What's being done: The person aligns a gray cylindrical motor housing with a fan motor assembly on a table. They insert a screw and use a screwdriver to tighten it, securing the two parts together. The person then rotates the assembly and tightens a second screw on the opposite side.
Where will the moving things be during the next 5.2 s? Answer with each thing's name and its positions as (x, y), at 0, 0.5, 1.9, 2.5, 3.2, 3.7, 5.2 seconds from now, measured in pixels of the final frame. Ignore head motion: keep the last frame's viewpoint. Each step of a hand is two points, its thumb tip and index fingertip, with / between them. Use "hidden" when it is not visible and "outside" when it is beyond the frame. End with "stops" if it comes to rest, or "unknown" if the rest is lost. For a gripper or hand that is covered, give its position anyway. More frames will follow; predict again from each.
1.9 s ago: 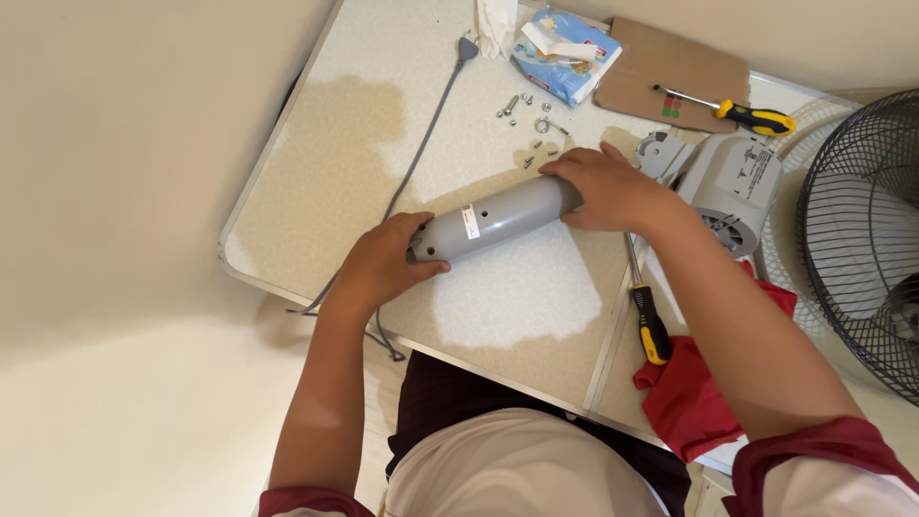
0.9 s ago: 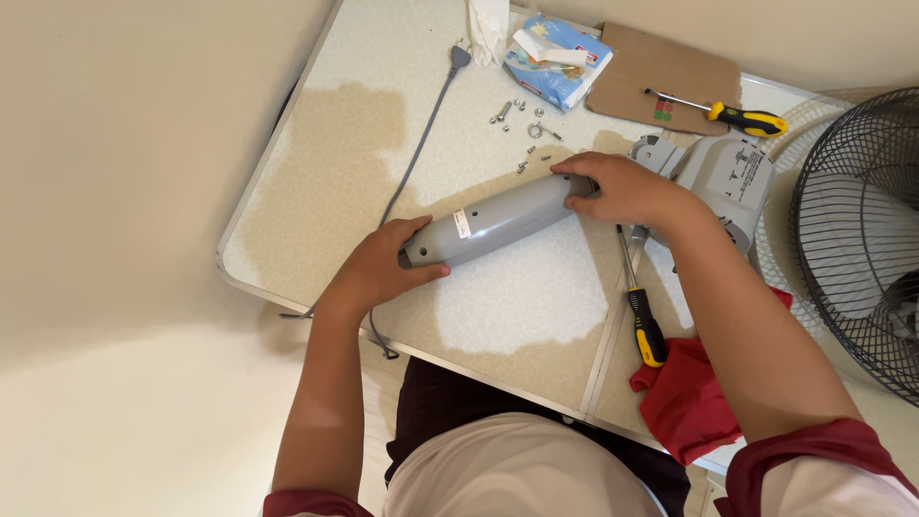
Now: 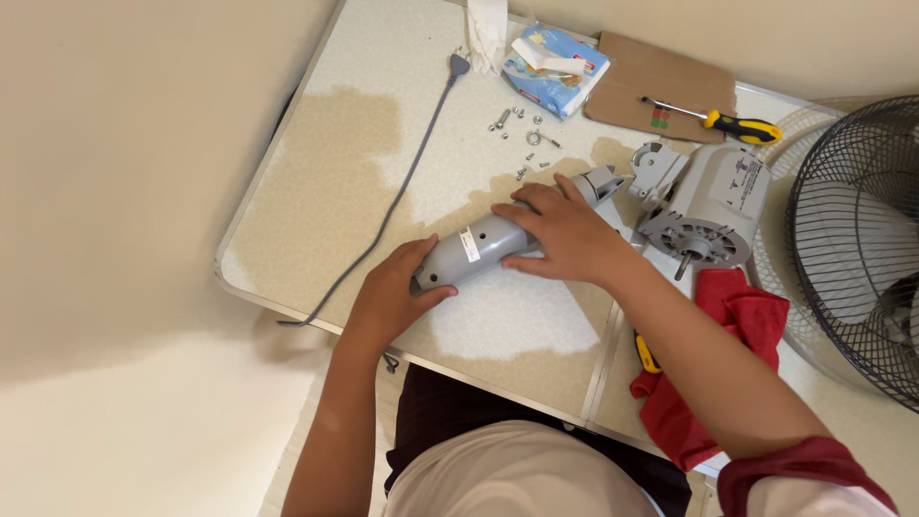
gray cylindrical housing: (503, 233) (501, 235) (502, 235) (502, 237) (500, 239) (502, 243) (491, 252)
left hand: (455, 296)/(435, 235) (446, 298)/(429, 239) (442, 308)/(422, 245) (441, 308)/(420, 246) (445, 301)/(421, 252) (442, 303)/(422, 254) (527, 274)/(515, 210)
right hand: (507, 269)/(497, 210) (507, 269)/(494, 211) (506, 264)/(496, 211) (510, 267)/(497, 214) (505, 270)/(494, 217) (508, 275)/(497, 222) (547, 259)/(541, 207)

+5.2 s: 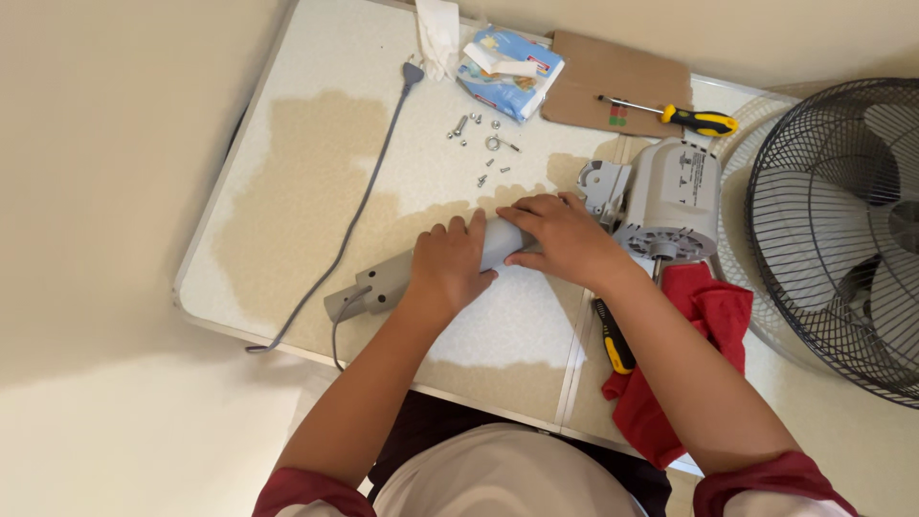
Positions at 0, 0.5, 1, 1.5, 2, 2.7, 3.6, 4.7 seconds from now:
small metal torsion spring: (494, 144) (494, 144) (494, 144) (494, 144) (484, 149) (491, 163) stops
left hand: (492, 279)/(476, 215) (502, 272)/(479, 226) (504, 275)/(483, 223) (502, 274)/(485, 221) (504, 273)/(483, 226) (504, 273)/(482, 225) (501, 274)/(481, 223) (501, 273)/(479, 233)
right hand: (509, 265)/(501, 212) (508, 269)/(501, 215) (505, 216)/(502, 180) (523, 167)/(511, 159) (509, 172)/(497, 152) (506, 174)/(509, 170) (504, 171)/(507, 163) (494, 201)/(499, 192)

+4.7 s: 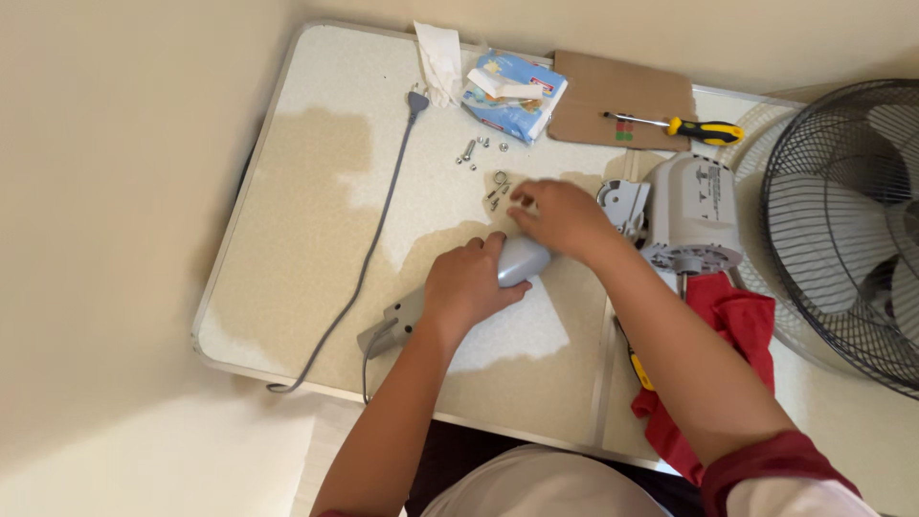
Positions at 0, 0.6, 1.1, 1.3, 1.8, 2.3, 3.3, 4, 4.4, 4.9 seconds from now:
small silver screw: (484, 142) (489, 134) (533, 186) (555, 212) (627, 296) (639, 308) (564, 254) (539, 258) (550, 263) (556, 266)
left hand: (523, 292)/(497, 248) (529, 294)/(503, 241) (533, 295)/(507, 241) (534, 296)/(505, 244) (531, 298)/(500, 244) (531, 299)/(500, 238) (529, 300)/(515, 230) stops
right hand: (512, 213)/(517, 201) (492, 150)/(496, 141) (524, 139)/(516, 114) (589, 189)/(578, 179) (634, 284)/(626, 268) (651, 282)/(631, 281) (571, 251)/(565, 232) (556, 252)/(543, 240) (566, 260)/(551, 240) (564, 264)/(555, 242)

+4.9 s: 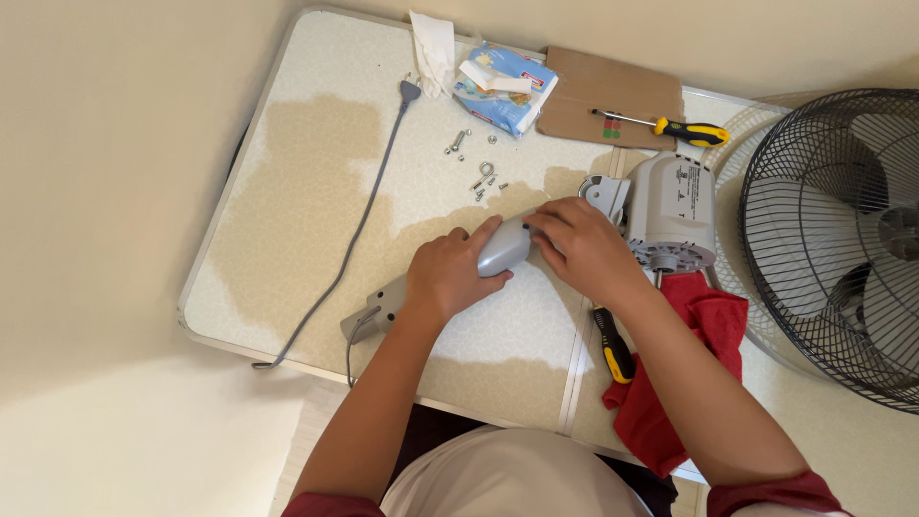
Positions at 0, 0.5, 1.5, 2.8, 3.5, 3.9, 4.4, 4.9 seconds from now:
black and yellow screwdriver: (602, 316) (598, 309) (616, 289) (583, 218) (565, 200) (573, 202) (596, 239) (615, 274)
left hand: (508, 281)/(496, 218) (506, 280)/(494, 217) (508, 281)/(496, 222) (507, 280)/(495, 218) (507, 280)/(494, 219) (515, 285)/(494, 220) (511, 284)/(493, 225) (506, 293)/(482, 234)
right hand: (538, 243)/(530, 222) (590, 321)/(597, 298) (611, 337)/(623, 281) (584, 203)/(607, 185) (546, 181)/(574, 163) (559, 211)/(591, 161) (596, 246)/(635, 207) (635, 286)/(679, 272)

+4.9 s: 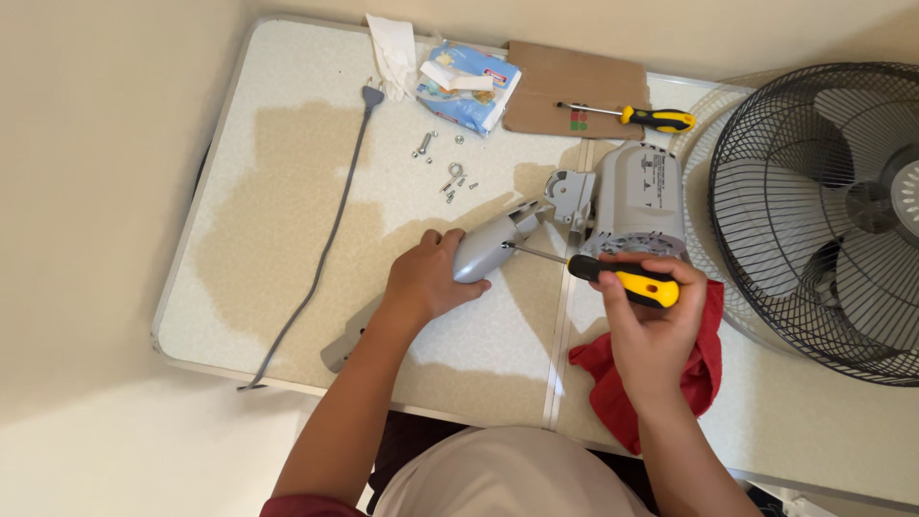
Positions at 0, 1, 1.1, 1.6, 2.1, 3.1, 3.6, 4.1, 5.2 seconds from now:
black and yellow screwdriver: (589, 267) (604, 278) (597, 280) (577, 284) (570, 284) (560, 277) (563, 280) (569, 280) (595, 289)
left hand: (485, 293)/(457, 235) (485, 289)/(460, 234) (484, 292)/(458, 236) (496, 270)/(460, 240) (496, 263)/(459, 242) (497, 265)/(465, 229) (486, 256)/(467, 228) (486, 260)/(464, 228) (489, 252)/(465, 228)
right hand: (607, 278)/(649, 263) (626, 304)/(669, 293) (619, 306)/(661, 297) (610, 306)/(639, 294) (613, 300)/(630, 288) (607, 291)/(615, 284) (613, 294)/(621, 287) (618, 293)/(630, 285) (633, 304)/(665, 286)

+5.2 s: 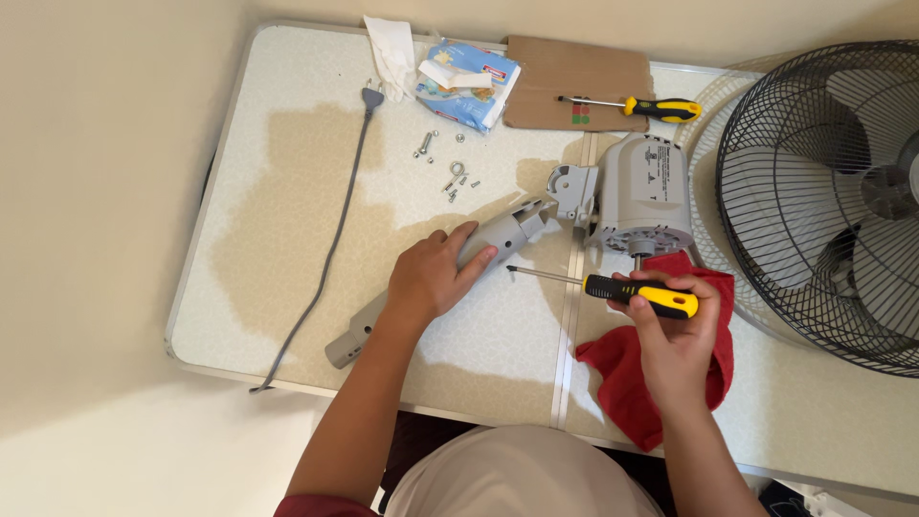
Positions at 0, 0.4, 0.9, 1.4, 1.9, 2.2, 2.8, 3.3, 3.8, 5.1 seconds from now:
black and yellow screwdriver: (599, 286) (599, 281) (573, 269) (581, 269) (587, 270) (585, 268) (585, 268) (579, 271) (591, 261) (586, 240)
right hand: (637, 301)/(670, 281) (635, 299)/(671, 280) (618, 284)/(641, 271) (625, 281)/(645, 269) (632, 281)/(653, 270) (630, 281)/(649, 269) (632, 279)/(647, 270) (625, 279)/(639, 271) (638, 269)/(655, 261) (625, 236)/(649, 216)

